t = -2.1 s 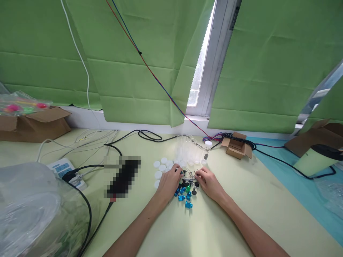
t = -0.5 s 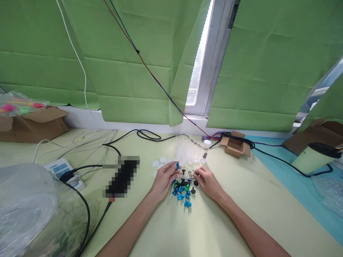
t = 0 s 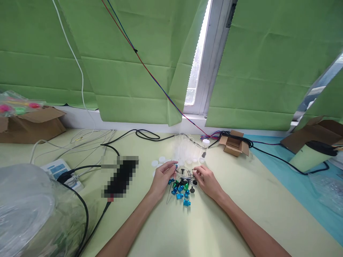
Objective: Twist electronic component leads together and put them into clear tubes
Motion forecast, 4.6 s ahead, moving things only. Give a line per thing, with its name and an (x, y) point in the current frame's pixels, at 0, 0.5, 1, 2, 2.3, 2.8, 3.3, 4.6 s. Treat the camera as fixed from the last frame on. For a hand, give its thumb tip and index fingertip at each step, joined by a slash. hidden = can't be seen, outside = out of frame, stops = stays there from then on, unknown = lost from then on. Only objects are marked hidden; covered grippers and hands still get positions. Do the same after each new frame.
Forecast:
small blue component: (176, 168) (173, 167) (174, 168) (169, 166) (167, 166) (167, 165) (169, 166) (175, 170)
left hand: (178, 166)/(179, 163) (177, 167)/(178, 165) (176, 168)/(177, 165) (172, 166)/(173, 163) (171, 165)/(171, 163) (171, 165)/(171, 163) (172, 166)/(172, 165) (179, 170)/(179, 167)
right hand: (195, 171)/(192, 173) (185, 164)/(183, 166) (187, 166)/(184, 169) (185, 171)/(186, 175) (188, 168)/(189, 172) (189, 167)/(185, 170) (193, 165)/(186, 170) (185, 155)/(185, 162)

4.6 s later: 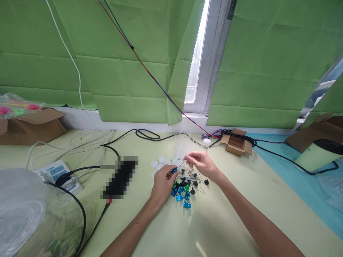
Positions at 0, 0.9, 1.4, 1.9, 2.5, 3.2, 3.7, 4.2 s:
small blue component: (175, 171) (176, 173) (177, 173) (178, 173) (182, 176) (184, 177) (177, 170) (177, 170)
left hand: (179, 171)/(179, 168) (179, 172)/(181, 170) (181, 173)/(182, 169) (182, 174)/(183, 171) (188, 177)/(188, 175) (189, 180)/(189, 176) (183, 171)/(182, 168) (183, 171)/(182, 167)
right hand: (185, 156)/(185, 163) (184, 157)/(185, 164) (184, 157)/(184, 164) (183, 158)/(184, 165) (183, 158)/(184, 164) (183, 159)/(182, 165) (191, 166)/(191, 172) (193, 172)/(191, 176)

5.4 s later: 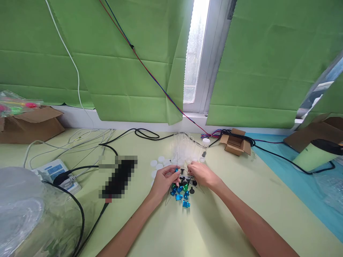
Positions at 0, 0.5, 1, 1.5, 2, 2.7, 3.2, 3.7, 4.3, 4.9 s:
small blue component: (176, 170) (176, 171) (176, 170) (176, 171) (176, 171) (176, 171) (177, 174) (177, 177) stops
right hand: (193, 172)/(192, 175) (195, 172)/(192, 175) (195, 172)/(192, 175) (196, 173)/(195, 177) (196, 175)/(191, 176) (194, 171)/(190, 172) (183, 174)/(185, 174) (181, 173)/(184, 175) stops

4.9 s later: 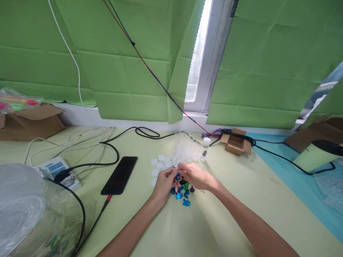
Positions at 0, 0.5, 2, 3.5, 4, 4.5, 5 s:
right hand: (180, 171)/(184, 176) (182, 170)/(186, 174) (189, 172)/(187, 177) (191, 172)/(187, 175) (188, 170)/(186, 174) (186, 166)/(184, 169) (187, 167)/(188, 172)

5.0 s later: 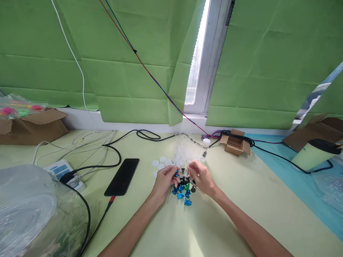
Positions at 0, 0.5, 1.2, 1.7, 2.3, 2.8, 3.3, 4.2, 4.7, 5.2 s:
thin straight metal lead: (175, 162) (179, 163) (180, 164) (180, 164) (181, 164) (183, 164) (185, 165) (186, 165) (185, 165) (184, 164)
left hand: (180, 166)/(181, 170) (182, 168)/(184, 171) (183, 169)/(185, 173) (184, 169)/(185, 174) (184, 168)/(185, 173) (183, 170)/(185, 174) (183, 172)/(187, 173) (185, 174)/(189, 169) stops
right hand: (189, 168)/(190, 172) (188, 174)/(185, 173) (188, 176)/(182, 178) (188, 176)/(182, 178) (188, 176)/(183, 177) (189, 177)/(183, 176) (188, 177)/(184, 176) (190, 177)/(186, 174) (189, 176)/(188, 174) (190, 172)/(189, 171)

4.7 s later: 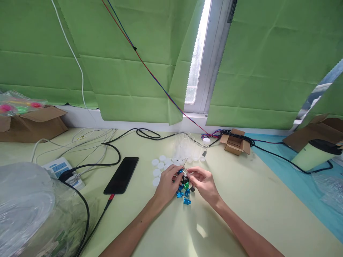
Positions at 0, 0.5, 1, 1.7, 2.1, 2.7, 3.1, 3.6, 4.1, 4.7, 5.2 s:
thin straight metal lead: (184, 164) (183, 163) (180, 162) (181, 162) (183, 164) (182, 164) (179, 162) (180, 161) (180, 162) (176, 159) (179, 161)
right hand: (188, 175)/(187, 173) (190, 171)/(188, 170) (195, 170)/(191, 169) (197, 167)/(192, 171) (197, 165)/(193, 171) (197, 165)/(193, 168) (196, 167)/(194, 164) (195, 168)/(193, 167) (194, 167)/(192, 175) (193, 169)/(190, 165) (192, 169)/(190, 170)

